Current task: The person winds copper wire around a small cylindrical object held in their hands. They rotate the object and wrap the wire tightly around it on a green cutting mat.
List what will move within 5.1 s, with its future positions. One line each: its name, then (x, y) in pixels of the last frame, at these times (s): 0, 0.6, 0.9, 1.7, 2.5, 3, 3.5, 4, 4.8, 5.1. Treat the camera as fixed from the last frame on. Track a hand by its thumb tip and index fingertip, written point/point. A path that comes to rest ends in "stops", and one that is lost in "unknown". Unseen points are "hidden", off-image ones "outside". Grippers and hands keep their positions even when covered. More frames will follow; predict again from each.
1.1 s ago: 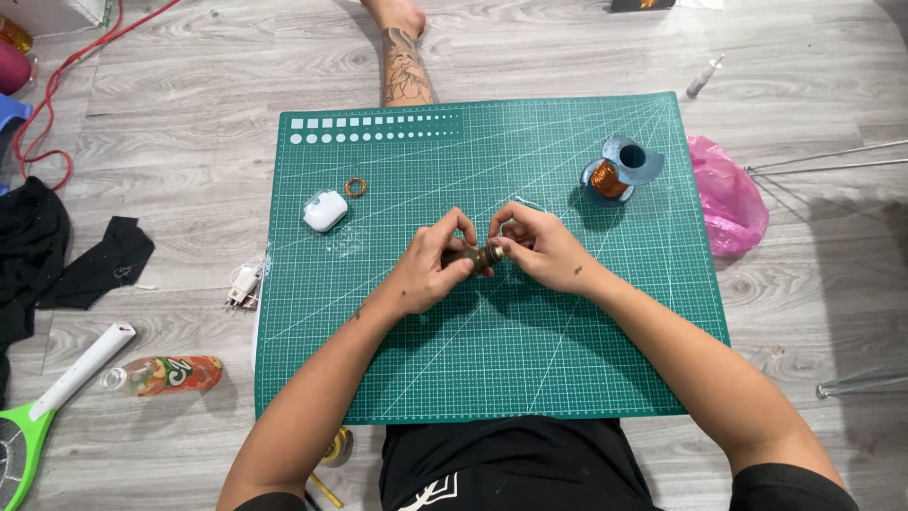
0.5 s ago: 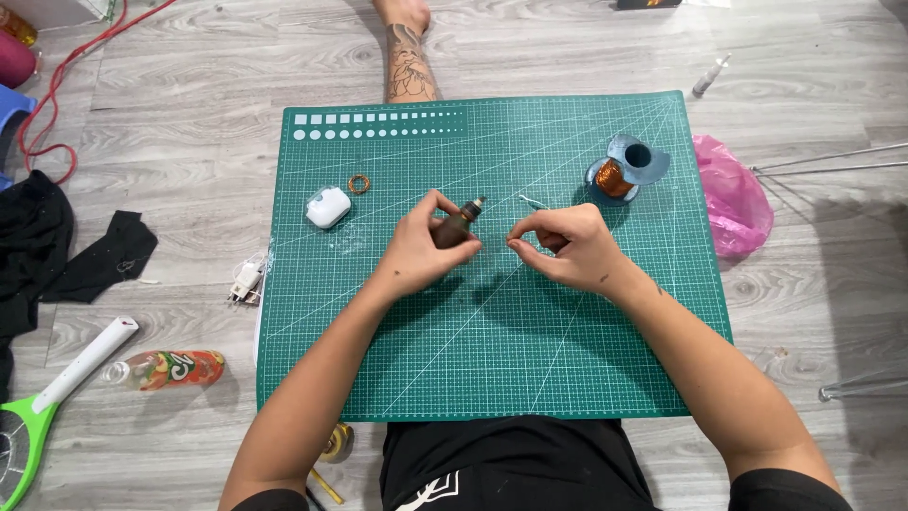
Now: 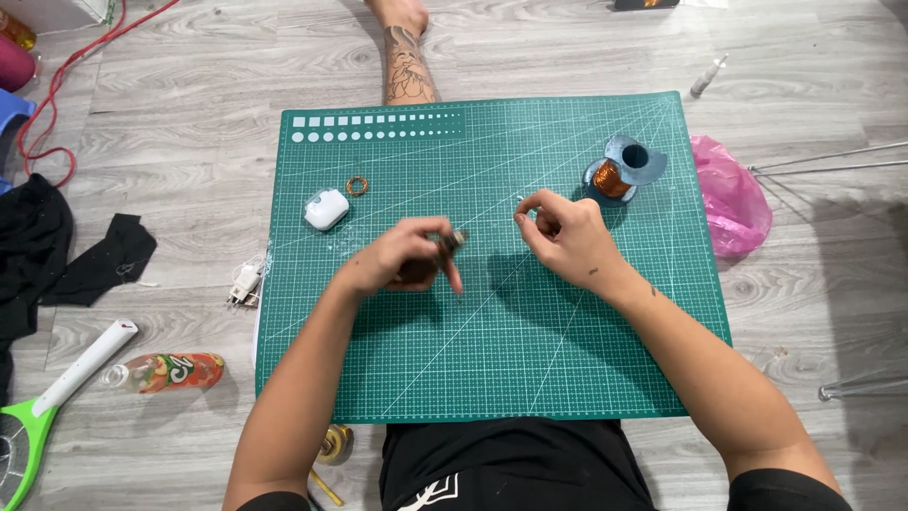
small dark cylindrical bottle wound with copper wire: (437, 250) (421, 209) (425, 215) (469, 269) (429, 240) (385, 191) (443, 274) (471, 292) (457, 246) (415, 237)
left hand: (437, 243)/(448, 259) (427, 193)/(441, 209) (435, 216)/(442, 209) (470, 288)/(473, 252) (427, 256)/(431, 224) (387, 187)/(374, 164) (451, 292)/(454, 264) (460, 300)/(476, 283) (455, 253)/(456, 229) (402, 236)/(416, 209)
right hand: (525, 217)/(516, 213) (537, 241)/(539, 244) (510, 261)/(490, 199) (495, 249)/(493, 248) (513, 243)/(511, 240) (533, 289)/(535, 293) (508, 280)/(489, 196) (500, 259)/(497, 260) (520, 283)/(521, 285) (521, 259)/(525, 258)

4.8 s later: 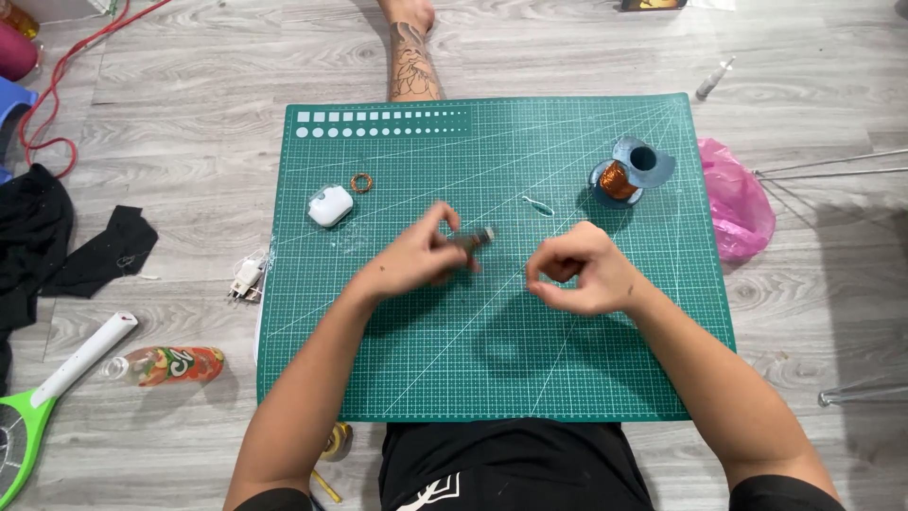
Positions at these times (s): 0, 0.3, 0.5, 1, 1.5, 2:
small dark cylindrical bottle wound with copper wire: (465, 246) (423, 236) (457, 271) (474, 267) (470, 274) (453, 242)
left hand: (463, 253)/(464, 229) (411, 235)/(426, 208) (449, 276)/(459, 239) (468, 277)/(470, 239) (467, 288)/(477, 246) (449, 247)/(445, 215)
right hand: (529, 286)/(530, 287) (530, 261)/(534, 260) (519, 289)/(487, 237) (485, 319)/(483, 275) (501, 275)/(496, 274) (518, 268)/(513, 270)

